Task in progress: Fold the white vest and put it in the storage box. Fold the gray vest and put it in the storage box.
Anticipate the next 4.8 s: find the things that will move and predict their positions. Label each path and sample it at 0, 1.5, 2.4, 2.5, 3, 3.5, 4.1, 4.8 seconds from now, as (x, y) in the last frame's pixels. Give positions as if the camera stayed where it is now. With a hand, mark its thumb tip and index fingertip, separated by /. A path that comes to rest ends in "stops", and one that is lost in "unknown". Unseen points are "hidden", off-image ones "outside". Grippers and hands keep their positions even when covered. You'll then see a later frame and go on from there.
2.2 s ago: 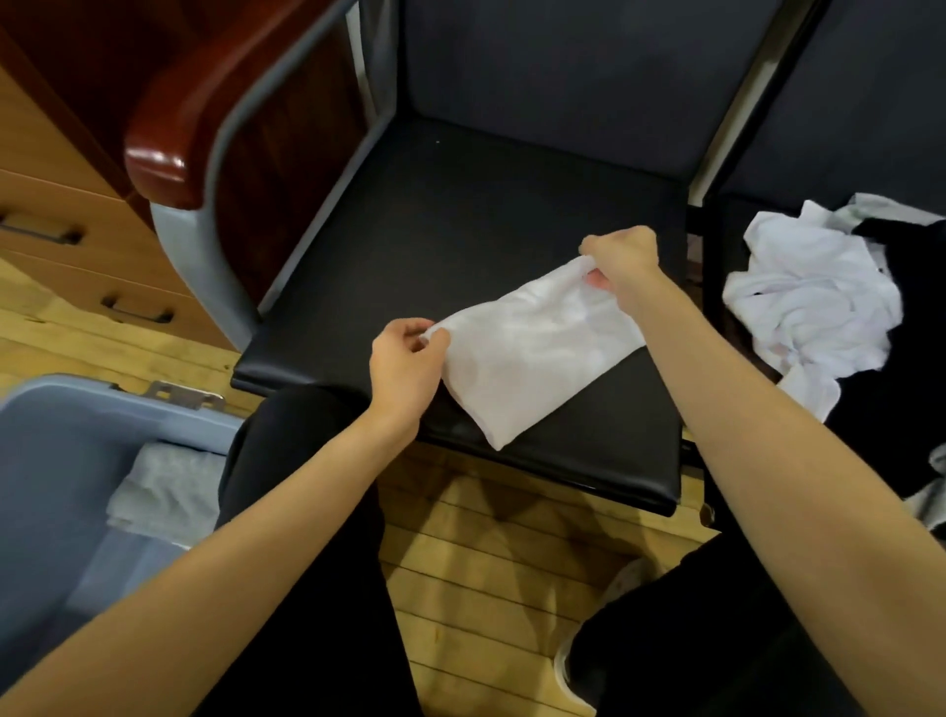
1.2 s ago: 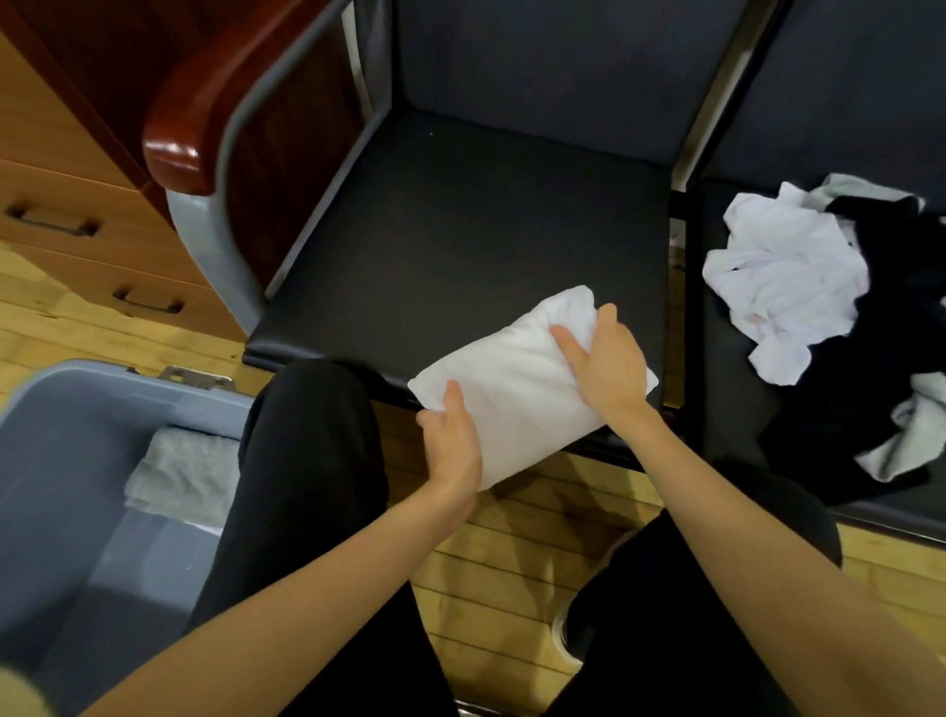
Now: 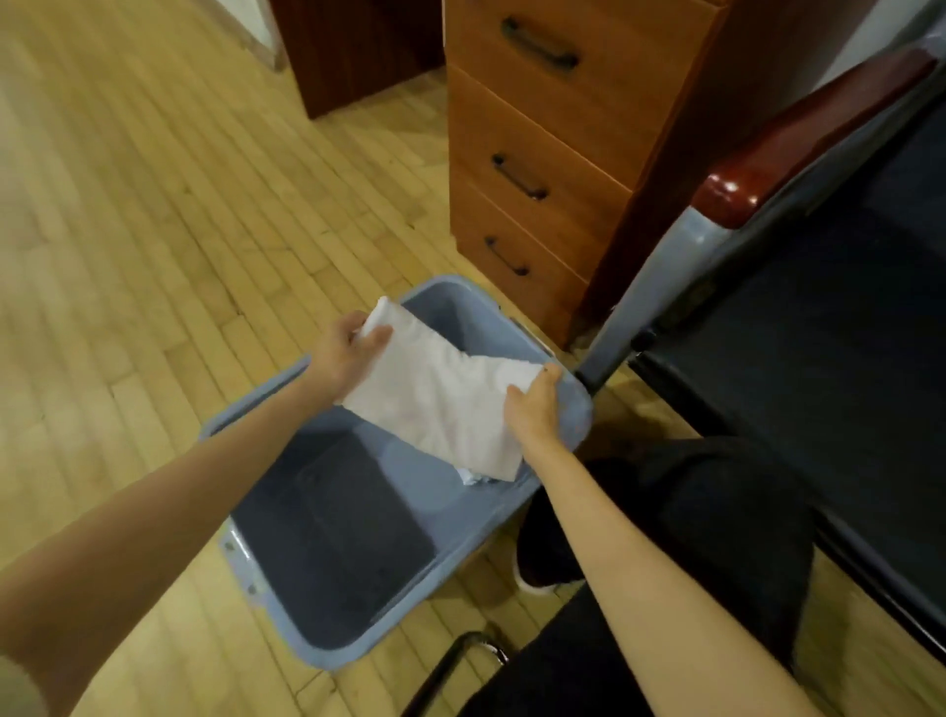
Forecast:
white vest: (438, 396) (509, 426) stops
left hand: (387, 325)/(382, 338) (480, 317)/(470, 272) outside outside outside outside unknown
right hand: (515, 383)/(557, 360) (536, 358)/(574, 315) outside outside outside outside unknown

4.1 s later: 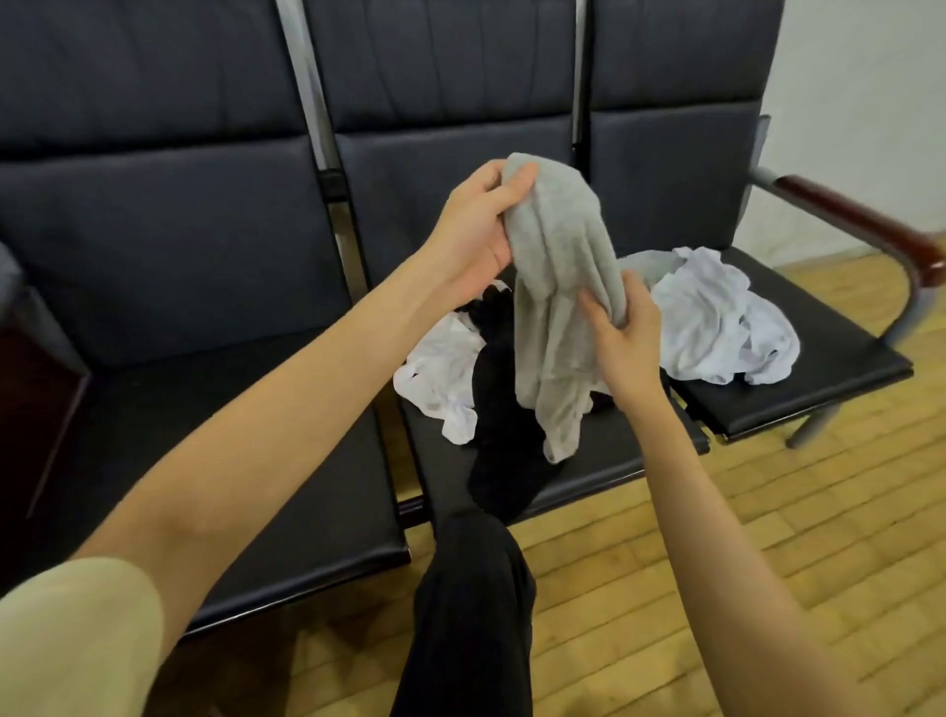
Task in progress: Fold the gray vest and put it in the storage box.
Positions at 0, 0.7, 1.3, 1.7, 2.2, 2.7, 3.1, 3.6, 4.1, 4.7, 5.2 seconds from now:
gray vest: (559, 288) (252, 431) (195, 410) (240, 494) (217, 528) (246, 530) (251, 525) (244, 523) (223, 539) (216, 559) (195, 552)
left hand: (528, 178)/(540, 180) (182, 479)/(197, 462) (154, 522)/(212, 518) (92, 416)/(93, 418) (68, 556)/(90, 546) (85, 588)/(92, 601) (103, 584)/(107, 591) (63, 564)/(84, 563) (82, 567)/(75, 536) (49, 559)/(51, 539) outside
right hand: (581, 292)/(589, 287) (263, 342)/(260, 340) (210, 357)/(219, 345) (308, 495)/(321, 473) (228, 489)/(220, 496) (169, 454)/(154, 442) (182, 447)/(180, 431) (174, 438)/(183, 436) (245, 484)/(242, 490) (227, 507)/(217, 463) (227, 423)/(209, 392)

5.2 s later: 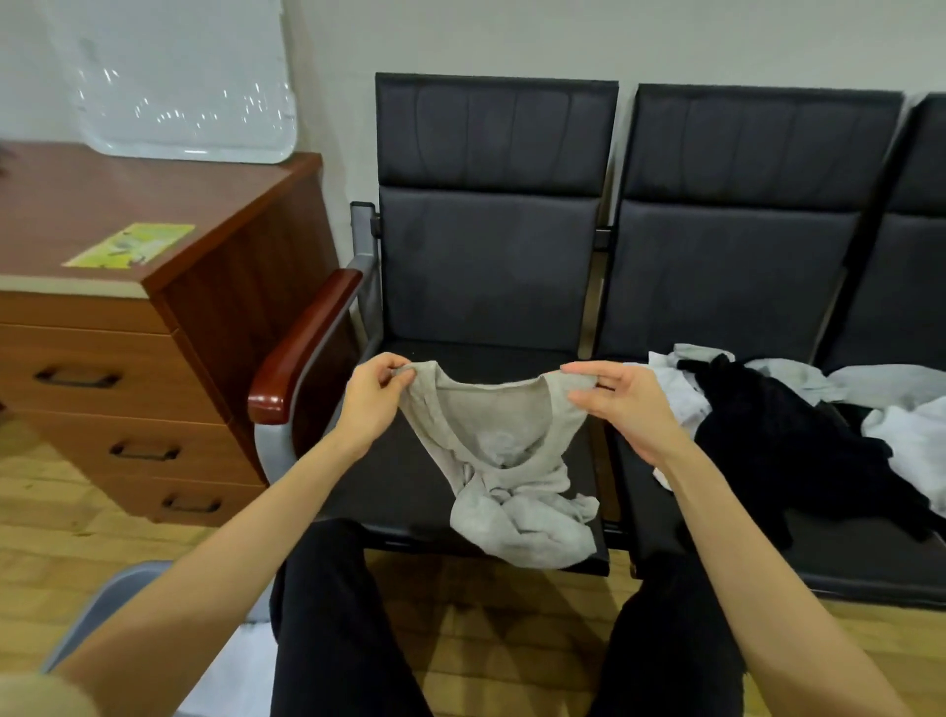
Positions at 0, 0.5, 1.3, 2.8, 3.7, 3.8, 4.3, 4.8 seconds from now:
gray vest: (510, 480) (517, 363) (507, 378) (498, 431) (488, 424) (488, 421) (486, 414) (487, 411)
left hand: (409, 369)/(417, 370) (404, 150)/(407, 159) (378, 147)/(377, 164) (445, 374)/(437, 387) (402, 377)/(383, 374) (402, 399)/(383, 395) (401, 454)/(386, 466) (407, 471)/(399, 478)
right hand: (568, 396)/(562, 371) (688, 163)/(689, 169) (665, 174)/(670, 189) (553, 386)/(564, 388) (561, 389)/(582, 375) (563, 411)/(585, 398) (566, 461)/(582, 470) (561, 463)/(567, 473)

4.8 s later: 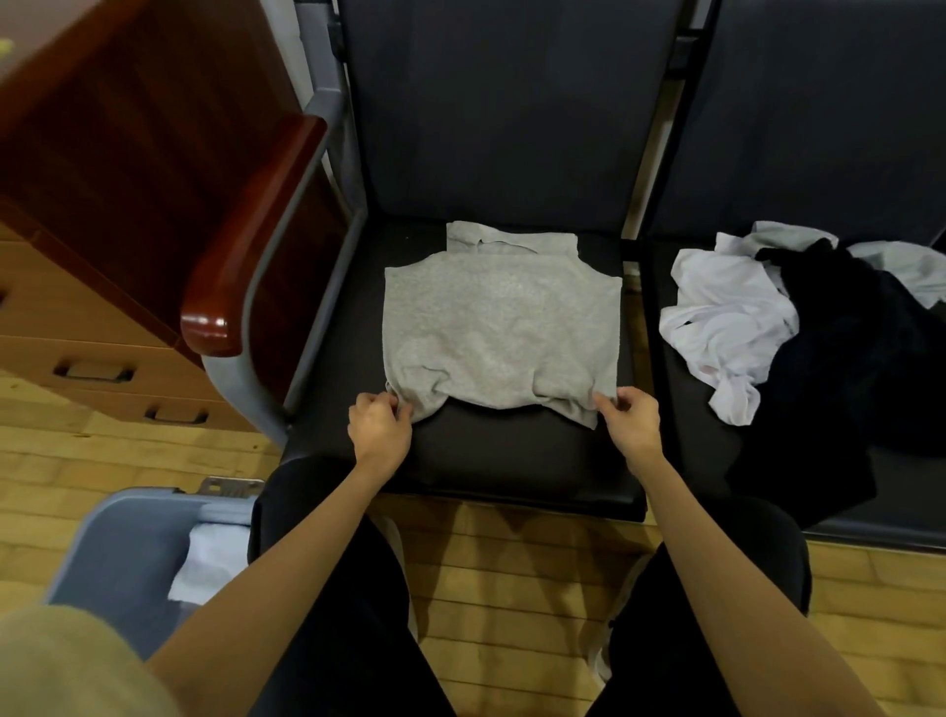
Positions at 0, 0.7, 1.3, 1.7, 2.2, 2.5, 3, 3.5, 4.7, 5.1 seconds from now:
gray vest: (503, 325) (500, 387) (503, 414) (497, 411) (501, 396) (502, 382) (498, 392) (498, 377) (499, 408) (499, 410)
left hand: (405, 404)/(397, 410) (361, 364)/(363, 377) (351, 447)/(344, 436) (346, 447)/(328, 424) (451, 363)/(450, 322) (452, 337)/(444, 303) (452, 271)/(445, 254) (467, 246)/(469, 230) (428, 271)/(431, 268) (415, 418)/(429, 399)
right hand: (595, 394)/(602, 408) (624, 377)/(621, 373) (636, 464)/(637, 461) (626, 472)/(649, 442) (557, 362)/(572, 333) (553, 341)/(570, 313) (567, 279)/(583, 264) (555, 256)/(549, 242) (592, 275)/(580, 267) (547, 426)/(548, 406)

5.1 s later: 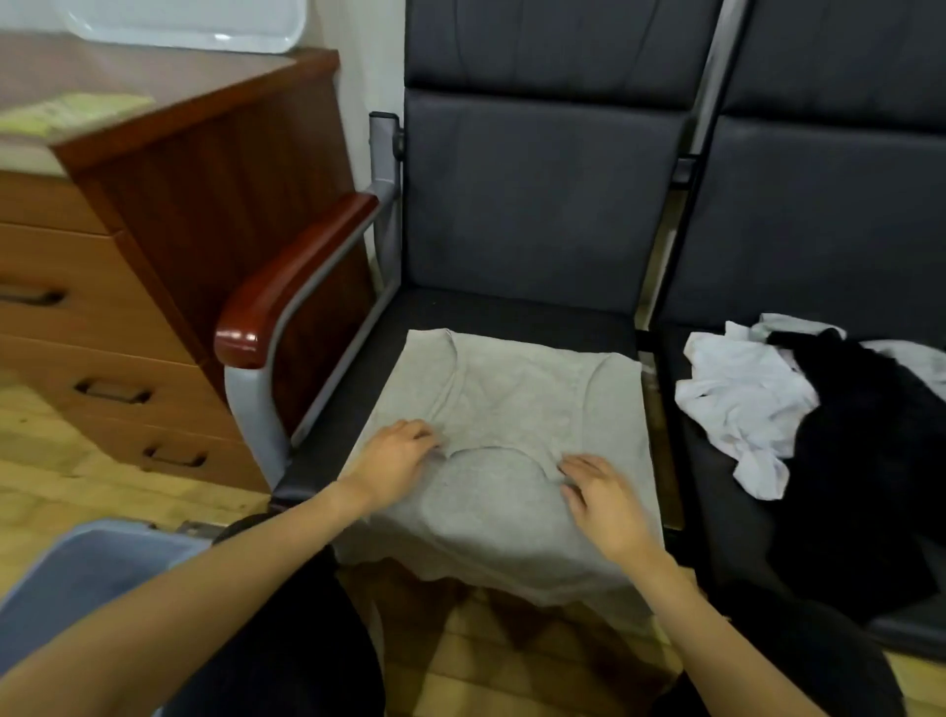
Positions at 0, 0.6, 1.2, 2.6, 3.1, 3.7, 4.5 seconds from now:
gray vest: (510, 458) (507, 471) (508, 504) (514, 418) (520, 422) (525, 421) (497, 428)
left hand: (422, 459)/(438, 442) (364, 522)/(319, 535) (339, 522)/(330, 529) (401, 340)/(400, 338) (514, 414)/(519, 397) (636, 495)/(631, 489) (496, 469)/(495, 470)
right hand: (560, 478)/(562, 460) (626, 577)/(668, 587) (640, 627)/(645, 624) (652, 383)/(643, 380) (619, 379)/(629, 363) (624, 391)/(645, 394) (535, 365)/(535, 365)

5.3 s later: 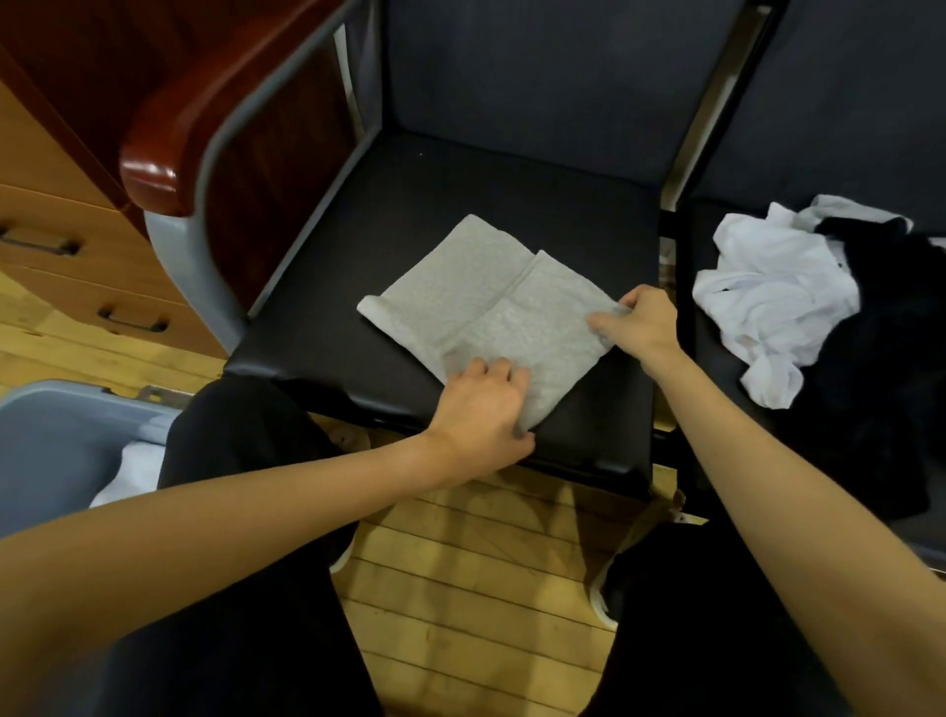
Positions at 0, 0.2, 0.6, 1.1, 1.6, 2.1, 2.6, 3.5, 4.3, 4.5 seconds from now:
gray vest: (495, 318) (519, 340) (557, 418) (532, 360) (518, 365) (526, 395) (106, 349) (50, 585) (140, 500) (113, 506)
left hand: (535, 426)/(519, 381) (492, 448)/(508, 411) (481, 441)/(490, 431) (444, 309)/(427, 294) (441, 334)/(402, 336) (465, 336)/(441, 337) outside outside (76, 460)/(63, 447) (72, 470)/(52, 436)
right hand: (593, 320)/(615, 312) (625, 353)/(646, 337) (687, 388)/(681, 386) (600, 295)/(605, 314) (576, 320)/(616, 334) (586, 346)/(612, 348) (239, 240)/(279, 241) (121, 546)/(158, 511) (194, 484)/(232, 467) (151, 477)/(184, 448)

